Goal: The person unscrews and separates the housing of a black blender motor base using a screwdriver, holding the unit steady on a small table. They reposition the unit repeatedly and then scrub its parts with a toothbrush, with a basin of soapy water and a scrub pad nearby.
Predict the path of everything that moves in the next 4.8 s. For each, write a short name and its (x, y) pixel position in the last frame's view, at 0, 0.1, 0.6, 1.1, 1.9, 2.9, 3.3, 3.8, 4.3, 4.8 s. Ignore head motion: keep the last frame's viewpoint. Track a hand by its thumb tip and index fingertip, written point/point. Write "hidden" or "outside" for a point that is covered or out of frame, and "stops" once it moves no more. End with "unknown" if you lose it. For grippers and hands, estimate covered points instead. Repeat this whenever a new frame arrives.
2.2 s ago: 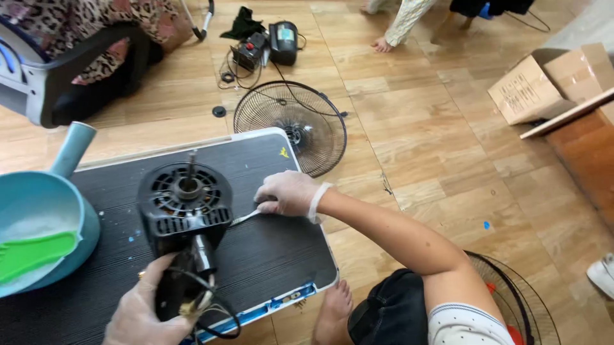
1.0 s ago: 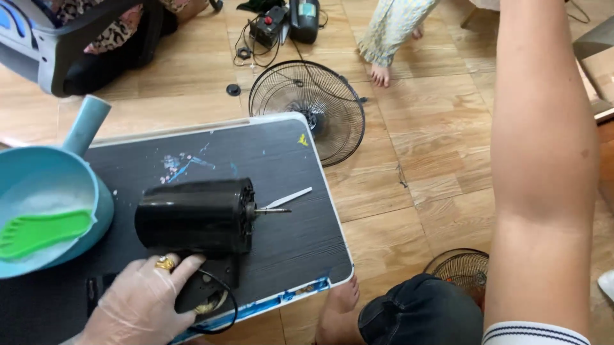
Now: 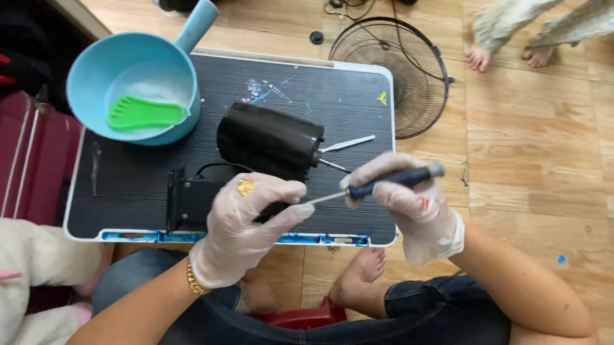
black fan motor unit: (264, 151) (264, 151) (264, 151) (280, 156) (282, 153) (278, 153) (275, 152) (275, 152) (277, 153) (280, 152)
blue-handled screwdriver: (372, 188) (366, 193) (354, 203) (360, 181) (352, 176) (351, 169) (349, 167) (348, 169) (351, 168) (354, 165)
left hand: (310, 207)/(300, 197) (311, 206)/(304, 208) (304, 197)/(299, 197) (308, 211)/(319, 130) (312, 209)/(320, 132) (318, 206)/(321, 131) (315, 205)/(318, 127) stops
right hand: (374, 192)/(359, 182) (373, 203)/(355, 188) (377, 200)/(344, 195) (386, 189)/(375, 198) (358, 175)/(353, 198) (347, 170)/(368, 187) (340, 173)/(371, 171) (362, 176)/(365, 181) (347, 175)/(360, 168) (356, 166)/(359, 158)

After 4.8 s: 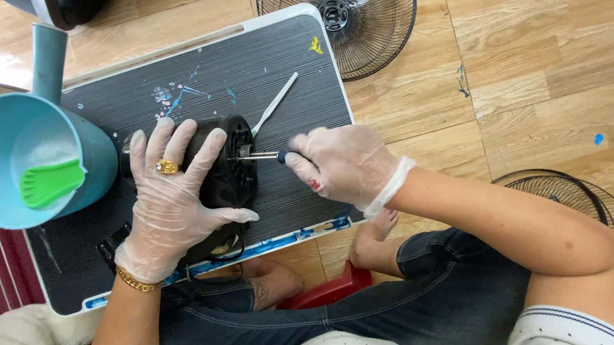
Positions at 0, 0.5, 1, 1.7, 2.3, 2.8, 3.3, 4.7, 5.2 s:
black fan motor unit: (200, 172) (200, 175) (198, 177) (190, 183) (176, 184) (177, 182) (181, 183) (175, 185) (176, 185)
blue-handled screwdriver: (288, 156) (285, 155) (287, 157) (285, 158) (289, 155) (291, 154) (286, 155) (271, 158) (273, 158)
right hand: (288, 159)/(294, 143) (284, 158)/(289, 148) (289, 165)/(300, 154) (288, 167)/(295, 149) (289, 162)/(293, 148) (292, 160)/(292, 145) (283, 159)/(281, 145) (275, 160)/(226, 155) (251, 166)/(255, 148)

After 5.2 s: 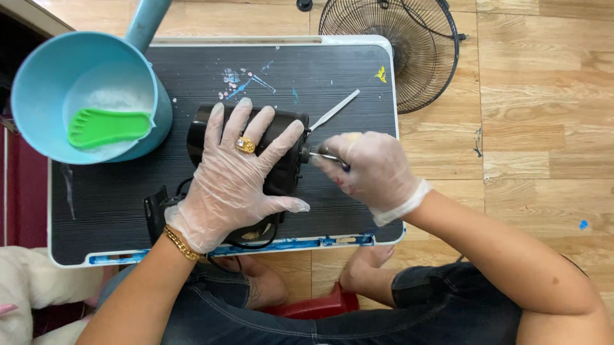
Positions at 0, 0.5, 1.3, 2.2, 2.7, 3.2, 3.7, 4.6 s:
blue-handled screwdriver: (336, 159) (320, 161) (351, 131) (316, 41) (327, 44) (333, 38) (328, 60) (367, 55)
right hand: (314, 161)/(321, 146) (308, 157)/(316, 150) (337, 126)/(334, 134) (319, 44)/(324, 44) (326, 46)/(326, 44) (320, 47)/(342, 46) (316, 70)/(326, 67) (357, 70)/(346, 51)

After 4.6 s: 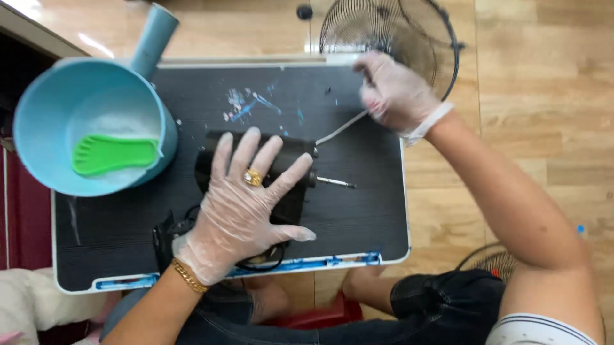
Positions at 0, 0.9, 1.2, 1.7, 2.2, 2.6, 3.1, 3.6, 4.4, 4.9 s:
black fan motor unit: (254, 184) (284, 193) (249, 181) (230, 187) (225, 196) (227, 195) (229, 194) (225, 194) (226, 190) (219, 195)
blue-handled screwdriver: (371, 80) (356, 180) (338, 152) (328, 151) (313, 132) (308, 131) (284, 152) (293, 136) (291, 134) (324, 107)
left hand: (314, 243)/(307, 161) (289, 233)/(262, 177) (248, 223)/(208, 165) (239, 217)/(200, 164) (239, 218)/(195, 167) (242, 218)/(198, 168) (242, 219)/(199, 167) (241, 216)/(198, 167) (244, 212)/(200, 165) (245, 214)/(199, 165)
right hand: (362, 95)/(351, 75) (342, 190)/(309, 162) (367, 175)/(334, 138) (336, 159)/(342, 140) (317, 145)/(318, 129) (311, 146)/(317, 126) (319, 94)/(349, 139) (325, 72)/(334, 116) (307, 113)/(355, 123) (346, 82)/(369, 80)

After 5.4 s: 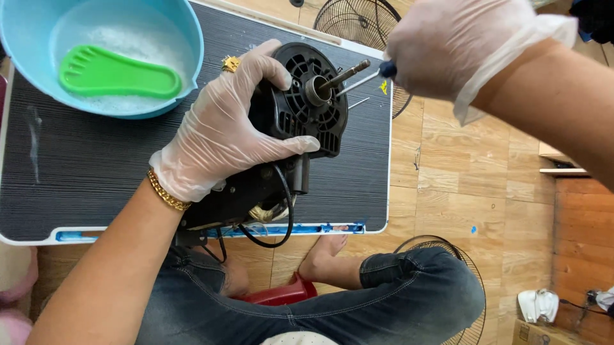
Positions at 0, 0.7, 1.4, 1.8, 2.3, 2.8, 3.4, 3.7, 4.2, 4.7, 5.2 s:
black fan motor unit: (292, 120) (292, 119) (292, 118) (287, 118) (285, 114) (290, 114) (287, 121) (289, 121) (284, 128) (273, 127) (275, 118)
blue-handled screwdriver: (387, 69) (380, 75) (376, 72) (371, 76) (364, 68) (380, 75) (365, 89) (381, 83) (379, 98) (374, 93) (428, 165)
left hand: (312, 147)/(281, 86) (312, 147)/(281, 86) (312, 145)/(281, 86) (307, 141)/(272, 83) (301, 131)/(267, 77) (309, 137)/(276, 78) (305, 135)/(278, 82) (311, 137)/(283, 76) (313, 138)/(295, 55) (299, 128)/(286, 58) (293, 128)/(286, 44)
right hand: (409, 59)/(431, 67) (409, 66)/(416, 68) (388, 68)/(416, 64) (417, 43)/(417, 70) (395, 67)/(408, 70) (376, 89)/(413, 76) (368, 84)/(413, 77) (380, 98)/(398, 93) (374, 97)/(435, 89) (404, 57)/(417, 66) (421, 167)/(414, 157)

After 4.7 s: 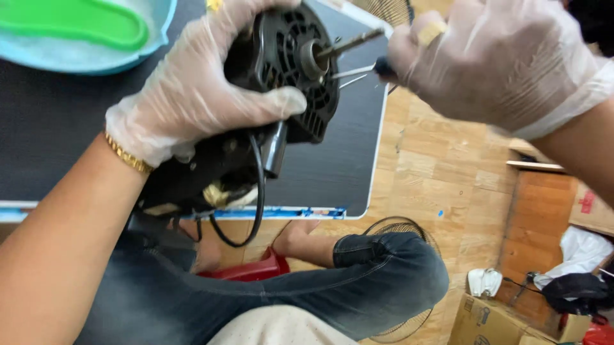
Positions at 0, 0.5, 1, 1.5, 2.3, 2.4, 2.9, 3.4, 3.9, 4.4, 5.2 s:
black fan motor unit: (269, 96) (272, 84) (284, 85) (296, 104) (297, 135) (299, 129) (332, 128) (315, 126) (309, 131) (314, 133) (326, 131)
blue-handled screwdriver: (386, 67) (427, 153) (410, 158) (370, 131) (370, 159) (358, 161) (343, 169) (336, 173) (334, 173) (341, 166) (337, 166)
left hand: (300, 99)/(293, 9) (293, 100)/outside (299, 114)/outside (302, 140)/(318, 35) (318, 184)/(343, 144) (319, 183)/(340, 143) (346, 191)/(340, 124) (330, 198)/(331, 138) (323, 198)/(325, 141) (322, 198)/(325, 138) (323, 193)/(348, 133)
right hand: (427, 27)/(439, 40) (419, 154)/(414, 143) (408, 159)/(397, 150) (374, 142)/(360, 132) (372, 159)/(363, 166) (361, 164)/(356, 165) (346, 172)/(343, 181) (339, 175)/(344, 187) (337, 174)/(340, 188) (339, 168)/(353, 182) (338, 170)/(347, 182)

